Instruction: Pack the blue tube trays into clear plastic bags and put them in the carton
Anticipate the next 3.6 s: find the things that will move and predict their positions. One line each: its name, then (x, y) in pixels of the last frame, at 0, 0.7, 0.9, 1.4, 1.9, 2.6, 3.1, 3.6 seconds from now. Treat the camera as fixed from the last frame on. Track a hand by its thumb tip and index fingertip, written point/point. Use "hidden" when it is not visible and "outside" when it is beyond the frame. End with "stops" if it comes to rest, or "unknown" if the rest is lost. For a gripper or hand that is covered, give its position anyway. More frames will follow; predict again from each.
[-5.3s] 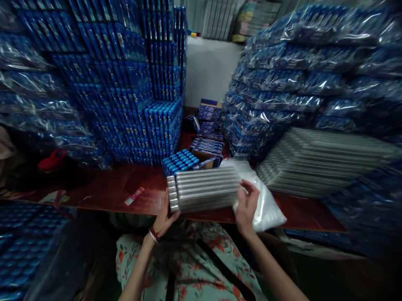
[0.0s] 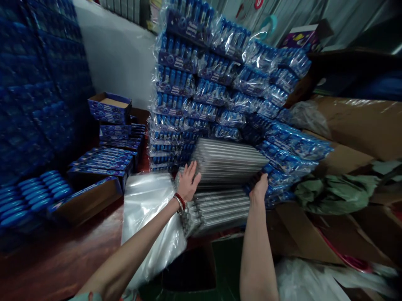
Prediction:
clear plastic tray: hidden (170, 227) (170, 227) (176, 232) (206, 224) (205, 219) (207, 215) (204, 212)
left hand: (199, 174)/(196, 162) (190, 173)/(188, 160) (163, 198)/(156, 189) (161, 229)/(151, 219) (191, 236)/(177, 195) (202, 235)/(188, 198) (202, 235)/(190, 201) (194, 229)/(184, 196)

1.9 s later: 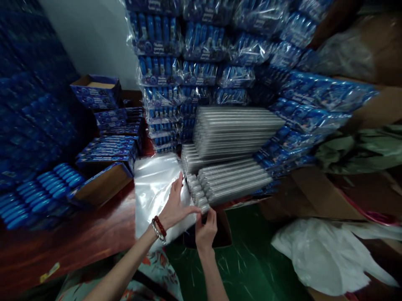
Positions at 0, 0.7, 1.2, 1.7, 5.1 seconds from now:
clear plastic tray: (197, 193) (201, 189) (202, 184) (198, 181) (323, 253)
left hand: (200, 206)/(182, 171) (211, 205)/(194, 173) (211, 205)/(196, 176) (203, 200)/(189, 172) (244, 229)/(252, 198)
right hand: (199, 211)/(206, 202) (262, 188)/(272, 184) (260, 186)/(258, 180) (264, 188)/(260, 183) (290, 243)/(324, 252)

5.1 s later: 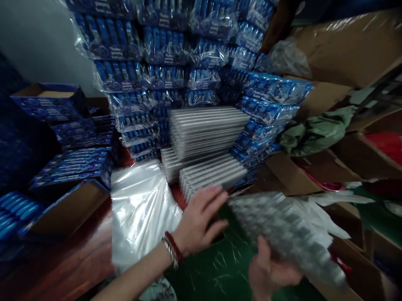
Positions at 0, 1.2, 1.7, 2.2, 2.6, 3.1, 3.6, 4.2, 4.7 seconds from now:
left hand: (223, 226)/(226, 195) (195, 200)/(195, 184) (201, 195)/(200, 179) (198, 196)/(197, 180) (198, 196)/(197, 180) (199, 195)/(198, 179) (197, 196)/(196, 181) (200, 195)/(198, 179) (204, 194)/(191, 174)
right hand: (266, 229)/(293, 230) (245, 172)/(231, 168) (246, 173)/(238, 166) (244, 175)/(239, 168) (244, 170)/(241, 165) (242, 169)/(239, 165) (240, 170)/(236, 170) (246, 174)/(241, 171) (248, 173)/(245, 167)

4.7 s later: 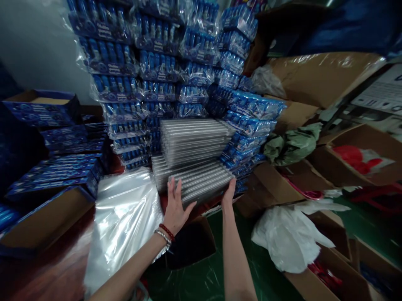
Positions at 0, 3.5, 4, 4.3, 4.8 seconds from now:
right hand: (235, 181)/(234, 176) (211, 246)/(215, 243) (228, 168)/(227, 172) (230, 172)/(233, 175) (268, 212)/(266, 209)

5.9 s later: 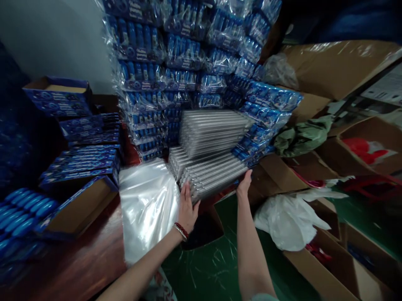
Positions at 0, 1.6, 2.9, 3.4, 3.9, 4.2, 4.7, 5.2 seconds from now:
stack of clear plastic trays: (214, 176) (228, 203) (220, 173) (219, 170) (220, 173) stops
left hand: (199, 199)/(189, 183) (208, 168)/(206, 166) (199, 179)/(208, 170) (209, 202)/(219, 191) (201, 216)/(213, 202) outside outside outside
right hand: (251, 170)/(244, 165) (238, 239)/(238, 240) unknown

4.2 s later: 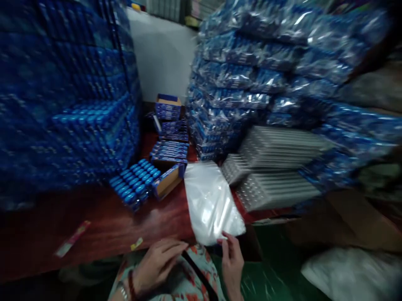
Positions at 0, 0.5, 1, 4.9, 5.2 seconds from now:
left hand: (175, 260)/(189, 249) (115, 237)/(106, 223) (132, 217)/(113, 205) (145, 215)/(134, 207) (146, 212)/(128, 205)
right hand: (224, 240)/(224, 234) (165, 192)/(159, 189) (172, 225)/(170, 215) (163, 195)/(167, 187) (171, 199)/(171, 190)

